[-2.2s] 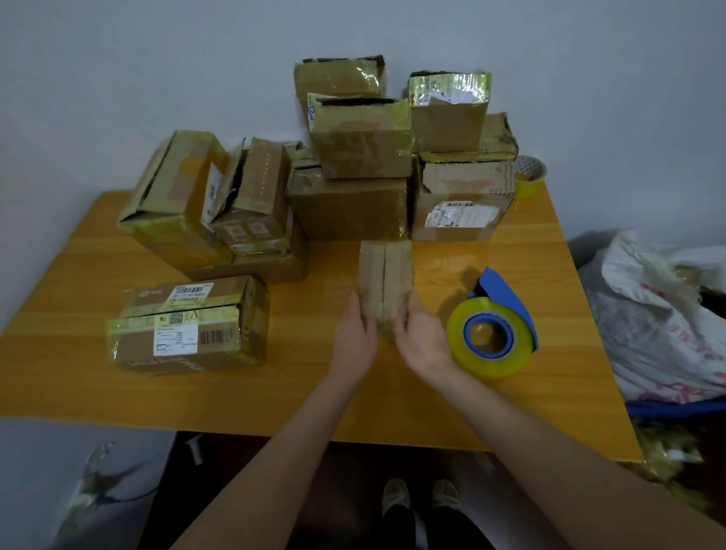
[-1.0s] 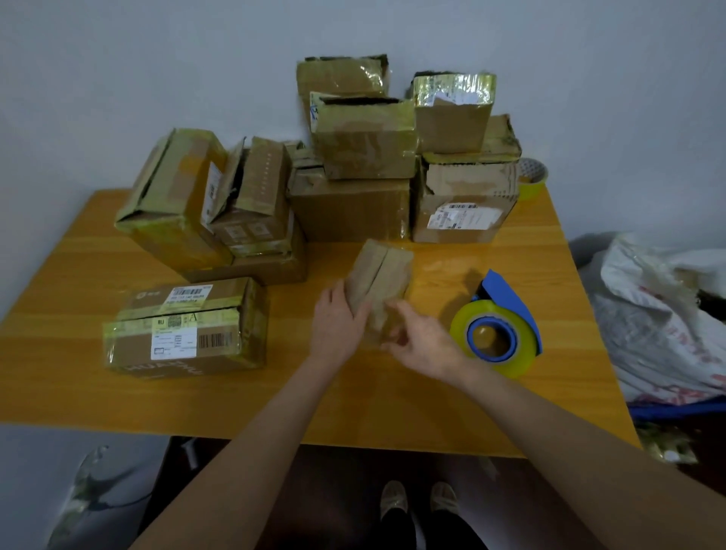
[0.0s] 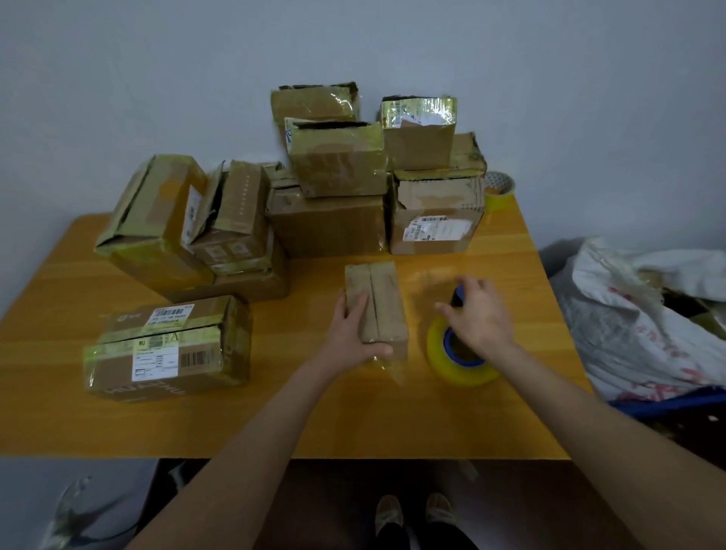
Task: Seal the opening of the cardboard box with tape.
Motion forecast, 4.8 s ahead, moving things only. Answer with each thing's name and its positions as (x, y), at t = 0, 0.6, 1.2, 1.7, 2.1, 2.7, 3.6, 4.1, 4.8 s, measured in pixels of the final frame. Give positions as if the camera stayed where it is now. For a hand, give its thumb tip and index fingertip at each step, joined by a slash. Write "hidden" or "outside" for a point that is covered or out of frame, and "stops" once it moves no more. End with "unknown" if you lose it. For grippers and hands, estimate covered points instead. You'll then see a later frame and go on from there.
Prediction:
small plain cardboard box: (378, 308) (376, 305) (372, 303) (372, 305) (362, 318) stops
blue tape dispenser with yellowish tape roll: (463, 342) (467, 338) (458, 338) (480, 284) (457, 288) (446, 288) stops
left hand: (392, 348)/(362, 290) (375, 352)/(363, 288) (376, 346)/(371, 290) (377, 290)/(355, 256) (384, 255)/(402, 267) (405, 284)/(400, 274) (379, 269)/(376, 268) (394, 277)/(389, 275) (390, 285)/(385, 285)
right hand: (436, 300)/(457, 277) (472, 342)/(491, 342) (451, 331)/(466, 326) (478, 299)/(478, 256) (494, 325)/(448, 268) (483, 314)/(439, 268) (466, 296)/(431, 262) (474, 297)/(432, 262) (470, 304)/(433, 268)

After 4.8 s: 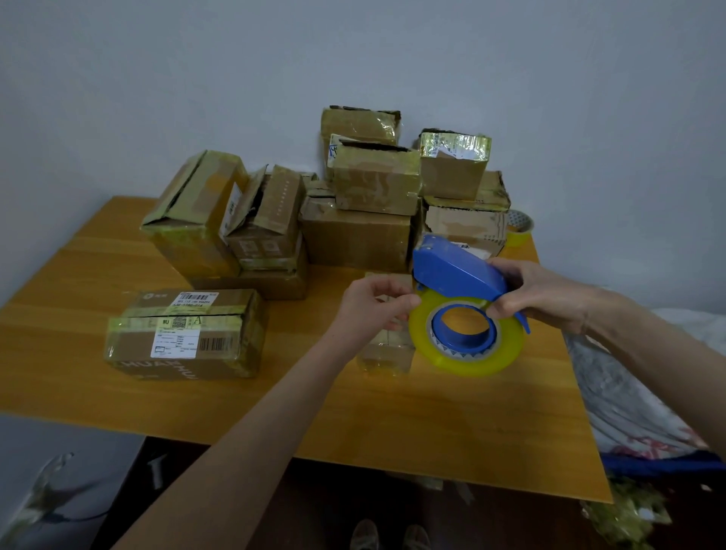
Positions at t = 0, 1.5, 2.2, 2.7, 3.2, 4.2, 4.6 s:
small plain cardboard box: (387, 335) (387, 335) (387, 335) (387, 335) (387, 335) (396, 307) (400, 307)
blue tape dispenser with yellowish tape roll: (466, 307) (460, 331) (478, 331) (471, 341) (462, 343) (479, 349) (487, 357)
left hand: (416, 297)/(411, 297) (395, 308)/(393, 315) (344, 312)/(343, 321) (345, 328)/(341, 338) (353, 335)/(348, 348) (395, 365)/(396, 322) (399, 368)/(400, 324)
right hand: (494, 322)/(458, 287) (478, 359)/(448, 302) (503, 358)/(467, 309) (493, 367)/(459, 318) (485, 370)/(452, 327) (493, 375)/(469, 331) (491, 377)/(479, 346)

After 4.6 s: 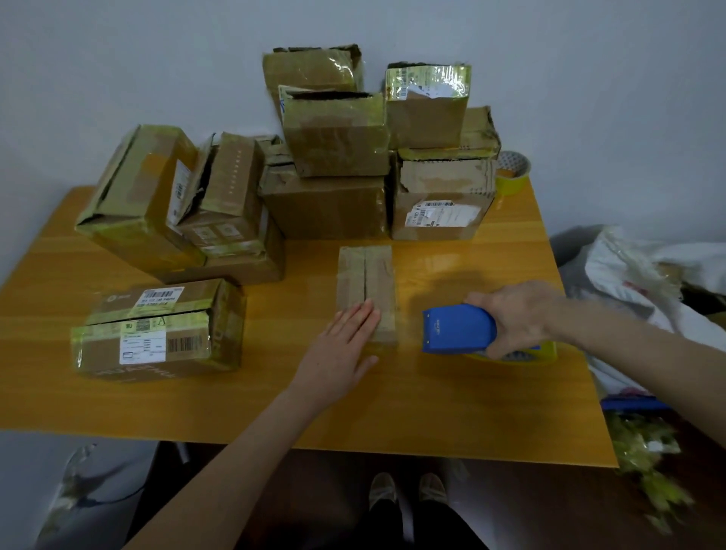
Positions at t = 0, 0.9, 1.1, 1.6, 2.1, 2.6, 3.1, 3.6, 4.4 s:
small plain cardboard box: (366, 293) (363, 292) (364, 290) (365, 291) (366, 290) (366, 290) (367, 288) (366, 284) (257, 311)
blue tape dispenser with yellowish tape roll: (474, 332) (489, 324) (483, 332) (489, 345) stops
left hand: (379, 352)/(378, 303) (379, 351)/(377, 303) (382, 351)/(378, 303) (380, 356)/(376, 308) (356, 320)/(330, 288) (339, 316)/(328, 306) (357, 327)/(336, 315) (362, 324)/(340, 300) (246, 334)/(229, 320)
right hand: (480, 353)/(468, 318) (475, 310)/(478, 295) (492, 318)/(487, 324) (502, 323)/(504, 339) (379, 314)/(397, 278) (382, 309)/(406, 290) (378, 328)/(399, 287) (373, 320)/(385, 276) (261, 336)/(279, 301)

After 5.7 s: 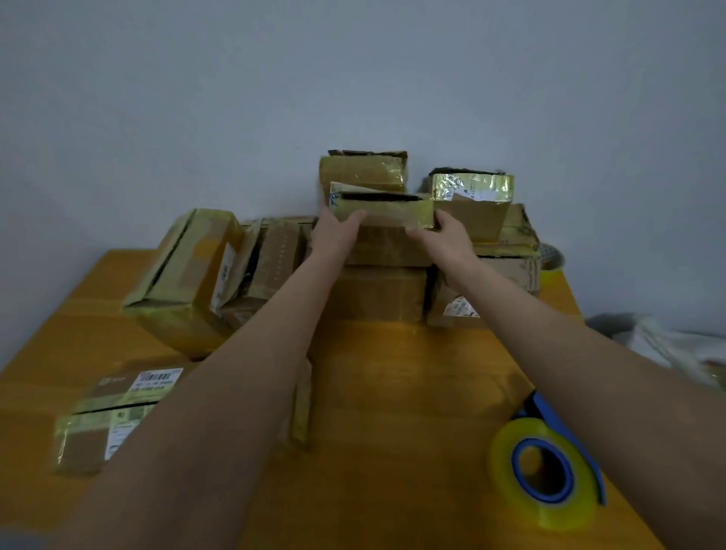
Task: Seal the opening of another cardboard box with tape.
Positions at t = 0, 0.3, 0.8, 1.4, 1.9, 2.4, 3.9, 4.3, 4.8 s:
blue tape dispenser with yellowish tape roll: (547, 464) (547, 464) (547, 464) (546, 478) (553, 464) (637, 421) (505, 420) (520, 426) (530, 429)
small cardboard box with white label strip: (383, 228) (393, 270) (429, 439) (436, 437) (446, 434) (480, 429) (485, 461) stops
left hand: (363, 208)/(334, 205) (350, 232)/(319, 214) (398, 443)/(380, 395) (414, 455)/(396, 403) (415, 458)/(401, 401) (445, 450)/(439, 402) (412, 401)/(413, 396) (409, 399)/(405, 403) (408, 408)/(405, 421)
right hand: (405, 225)/(424, 212) (447, 237)/(456, 252) (461, 414)/(481, 402) (512, 414)/(537, 401) (558, 463)/(588, 466) (625, 412)/(621, 383) (506, 440)/(471, 365) (522, 441)/(485, 374) (529, 436)/(506, 379)

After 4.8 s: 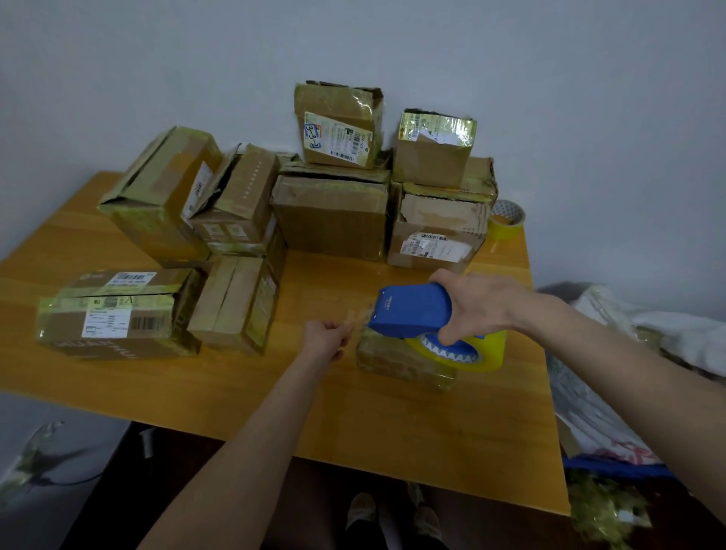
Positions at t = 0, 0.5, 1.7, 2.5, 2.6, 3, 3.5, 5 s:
blue tape dispenser with yellowish tape roll: (432, 324) (429, 323) (474, 332) (459, 327) (474, 334) (461, 343) (457, 339) (470, 357)
small cardboard box with white label strip: (403, 357) (405, 356) (417, 352) (392, 337) (393, 337) (386, 333) (379, 330) (373, 329)
left hand: (352, 322)/(346, 331) (349, 331)/(353, 304) (400, 373)/(397, 309) (384, 351)/(377, 305) (385, 351)/(379, 305) (388, 352)/(384, 302) (382, 356)/(392, 310) (425, 368)/(419, 310)
right hand: (436, 336)/(429, 294) (425, 332)/(428, 293) (475, 343)/(459, 300) (460, 337)/(431, 282) (477, 346)/(447, 291) (466, 359)/(446, 306) (467, 362)/(449, 304) (469, 373)/(467, 335)

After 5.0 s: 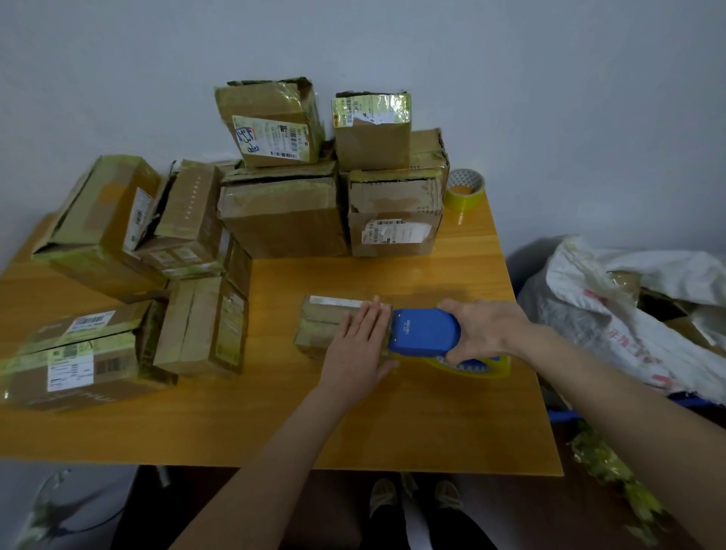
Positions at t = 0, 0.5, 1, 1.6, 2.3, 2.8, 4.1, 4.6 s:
blue tape dispenser with yellowish tape roll: (440, 339) (452, 338) (439, 338) (464, 309) (442, 299) (442, 298) (441, 330) (435, 337)
small cardboard box with white label strip: (339, 329) (333, 326) (333, 325) (333, 325) (364, 303) stops
left hand: (400, 357)/(384, 301) (382, 355)/(375, 302) (381, 355)/(377, 303) (395, 339)/(368, 303) (362, 346)/(382, 309) (367, 280)/(381, 304) (310, 333)/(309, 345) (320, 335)/(319, 350)
right hand: (440, 355)/(436, 316) (458, 358)/(437, 304) (432, 354)/(417, 321) (440, 314)/(435, 283) (444, 316)/(442, 284) (453, 329)/(432, 285) (454, 350)/(422, 298) (442, 353)/(417, 308)

